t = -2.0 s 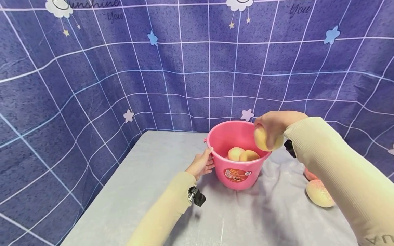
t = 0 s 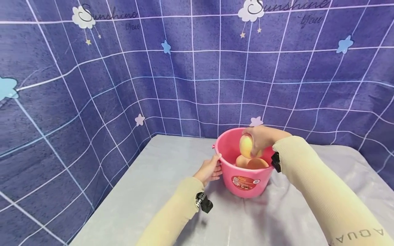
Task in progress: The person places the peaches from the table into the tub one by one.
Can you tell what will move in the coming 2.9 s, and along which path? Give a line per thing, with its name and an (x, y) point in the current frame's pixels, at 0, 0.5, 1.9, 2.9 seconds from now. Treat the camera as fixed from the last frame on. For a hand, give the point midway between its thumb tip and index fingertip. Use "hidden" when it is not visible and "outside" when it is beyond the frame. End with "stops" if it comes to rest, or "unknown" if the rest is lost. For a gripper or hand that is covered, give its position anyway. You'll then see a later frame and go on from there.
yellow peach: (249, 146) (248, 145) (245, 145) (232, 157)

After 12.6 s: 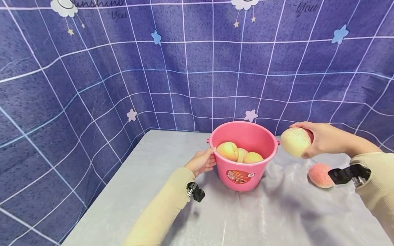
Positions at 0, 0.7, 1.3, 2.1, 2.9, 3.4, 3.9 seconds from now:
pale yellow peach with pink blush: (296, 141) (286, 137) (279, 136) (269, 134) (255, 136) (255, 135) (250, 136)
right hand: (292, 143) (282, 139) (274, 137) (266, 134) (252, 136) (253, 136) (249, 137)

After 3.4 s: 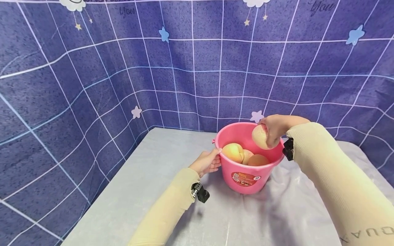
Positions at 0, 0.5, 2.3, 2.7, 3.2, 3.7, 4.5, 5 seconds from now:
pale yellow peach with pink blush: (263, 137) (258, 138) (253, 145) stops
right hand: (261, 138) (257, 139) (289, 142) (292, 142) (291, 151) (289, 165) (296, 171) (316, 174)

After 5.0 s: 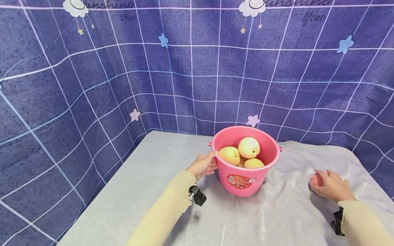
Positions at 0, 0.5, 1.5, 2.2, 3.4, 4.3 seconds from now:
pink peach: (320, 182) (319, 182) (319, 182) (322, 176) (319, 169) (311, 161)
right hand: (310, 177) (315, 182) (315, 183) (316, 178) (313, 170) (308, 161)

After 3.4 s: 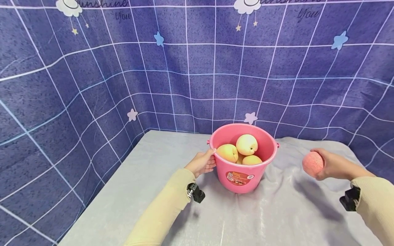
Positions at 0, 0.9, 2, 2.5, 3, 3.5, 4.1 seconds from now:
pink peach: (313, 164) (308, 155) (300, 149) (298, 148) (295, 145) (290, 142) (281, 139)
right hand: (310, 166) (305, 157) (297, 152) (295, 150) (292, 149) (288, 145) (278, 141)

